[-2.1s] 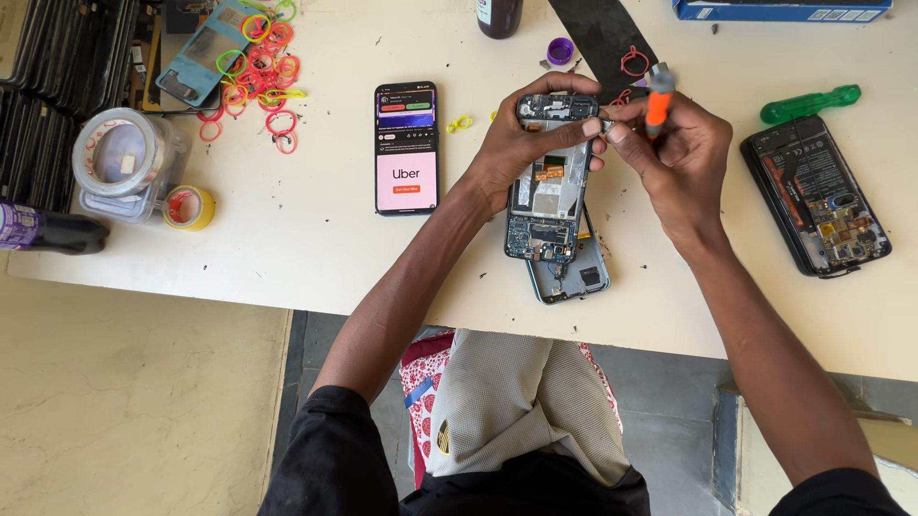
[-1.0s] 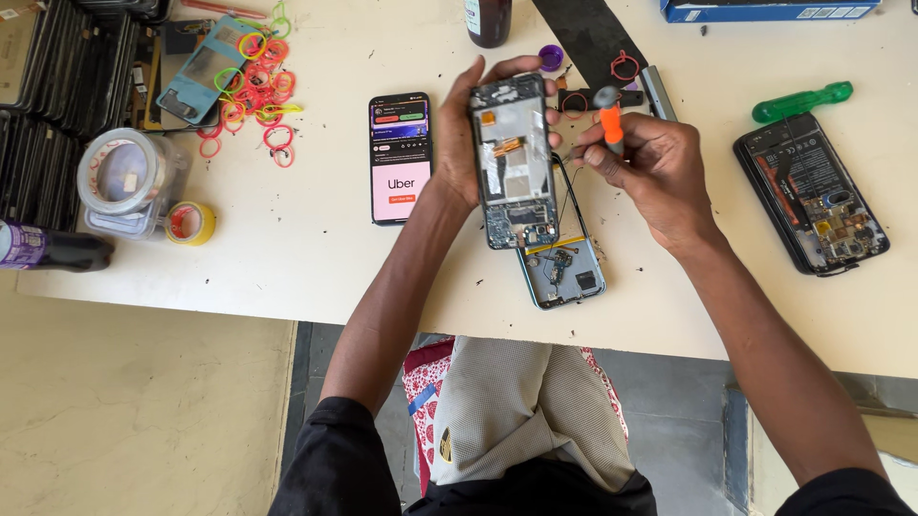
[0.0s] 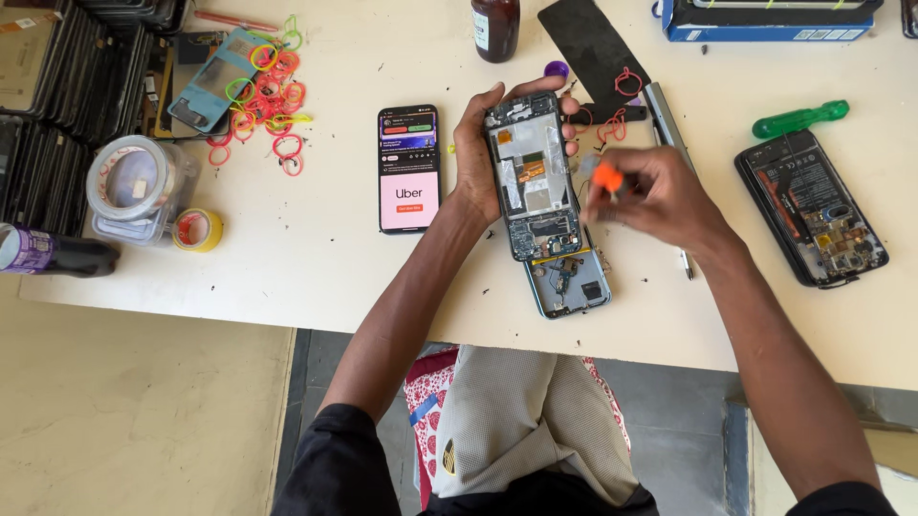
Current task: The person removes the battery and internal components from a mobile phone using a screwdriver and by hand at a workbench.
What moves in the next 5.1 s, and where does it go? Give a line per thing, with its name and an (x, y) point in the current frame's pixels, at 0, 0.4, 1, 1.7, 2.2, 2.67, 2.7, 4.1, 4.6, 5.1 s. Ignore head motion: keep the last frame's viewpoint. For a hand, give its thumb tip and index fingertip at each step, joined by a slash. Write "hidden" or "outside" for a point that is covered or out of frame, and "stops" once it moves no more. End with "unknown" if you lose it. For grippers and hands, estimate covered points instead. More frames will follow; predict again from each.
opened phone chassis: (534, 175) (516, 145) (568, 165) (572, 181) (566, 168) (566, 168) (566, 168) (564, 171) (558, 166) (569, 170)
orange-handled screwdriver: (607, 179) (606, 158) (674, 116) (689, 96) (740, 103) (720, 109) (720, 109) (689, 123) (722, 116) (711, 128)
blue phone motherboard: (544, 234) (559, 181) (626, 138) (597, 134) (581, 114) (581, 111) (581, 111) (573, 117) (566, 109) (584, 119)
left hand: (497, 85)/(563, 80) (436, 107)/(476, 63) (460, 71)/(531, 68) (589, 180)/(619, 96) (586, 155)/(594, 77) (588, 154)/(587, 70) (588, 154)/(587, 70) (594, 160)/(574, 84) (579, 144)/(567, 76) (600, 166)/(588, 86)
right hand: (579, 220)/(590, 208) (580, 190)/(579, 152) (646, 134)/(645, 125) (668, 116)/(660, 107) (722, 100)/(726, 89) (687, 106)/(702, 97) (686, 106)/(703, 95) (680, 110)/(678, 122) (686, 109)/(711, 103) (677, 112)/(707, 108)

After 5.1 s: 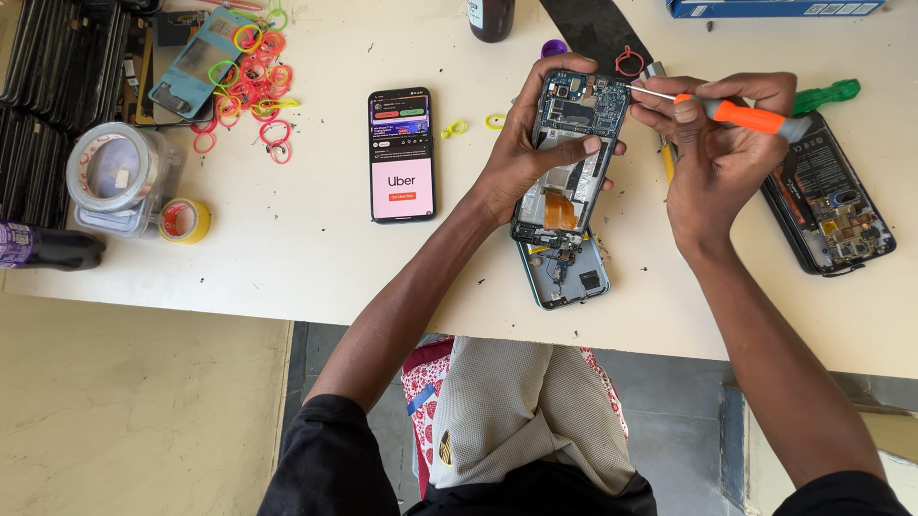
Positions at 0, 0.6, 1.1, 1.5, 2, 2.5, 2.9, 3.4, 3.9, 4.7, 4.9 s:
opened phone chassis: (569, 156) (568, 158) (569, 160) (569, 160) (567, 156) (560, 158) (545, 184) (555, 182) (557, 197) stops
orange-handled screwdriver: (720, 110) (725, 101) (727, 94) (734, 91) (629, 147) (617, 173) stops
blue phone motherboard: (585, 102) (585, 107) (588, 107) (585, 108) (580, 103) (583, 105) (605, 94) (585, 108) (588, 103) stops
left hand: (602, 152)/(590, 66) (605, 160)/(595, 75) (604, 159)/(597, 76) (595, 162)/(594, 72) (586, 155)/(587, 65) (573, 146)/(587, 63) (558, 81)/(571, 77) (544, 71)/(578, 74) (552, 94)/(580, 62) (581, 126)/(591, 51) (579, 128)/(591, 42)
right hand: (685, 93)/(716, 89) (694, 84)/(718, 82) (689, 85)/(714, 85) (719, 79)/(730, 73) (629, 117)/(638, 103) (630, 108)/(623, 100) (621, 115)/(636, 88) (604, 136)/(617, 111) stops

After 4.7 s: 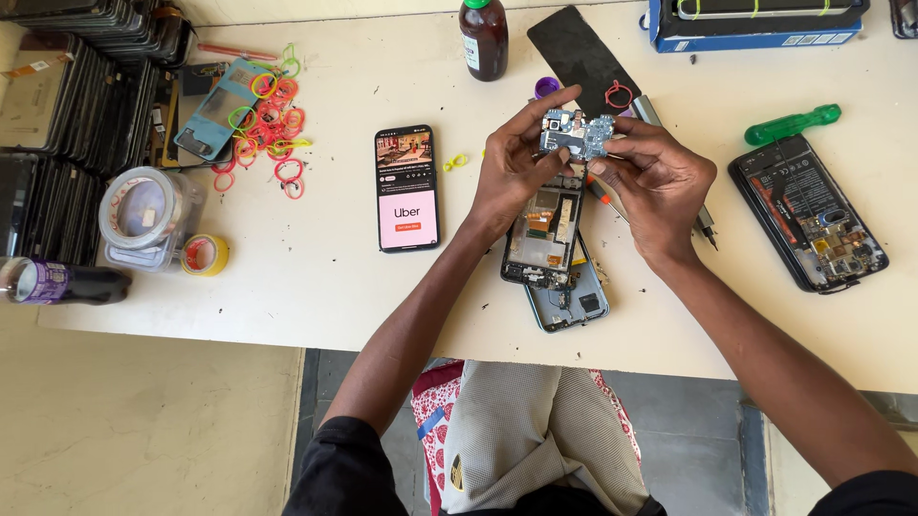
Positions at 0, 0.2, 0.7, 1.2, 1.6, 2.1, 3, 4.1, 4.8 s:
left hand: (568, 158)/(573, 91) (567, 160)/(573, 84) (571, 142)/(579, 101) (549, 121)/(579, 141) (545, 116)/(579, 136) (545, 114)/(583, 128) (571, 145)/(563, 99) (575, 147)/(575, 142) (575, 148)/(577, 138)
right hand: (593, 163)/(607, 143) (590, 167)/(608, 146) (587, 174)/(608, 153) (618, 153)/(630, 142) (639, 128)/(621, 127) (631, 138)/(614, 135) (612, 150)/(613, 136) (582, 164)/(588, 158) (584, 165)/(595, 158)

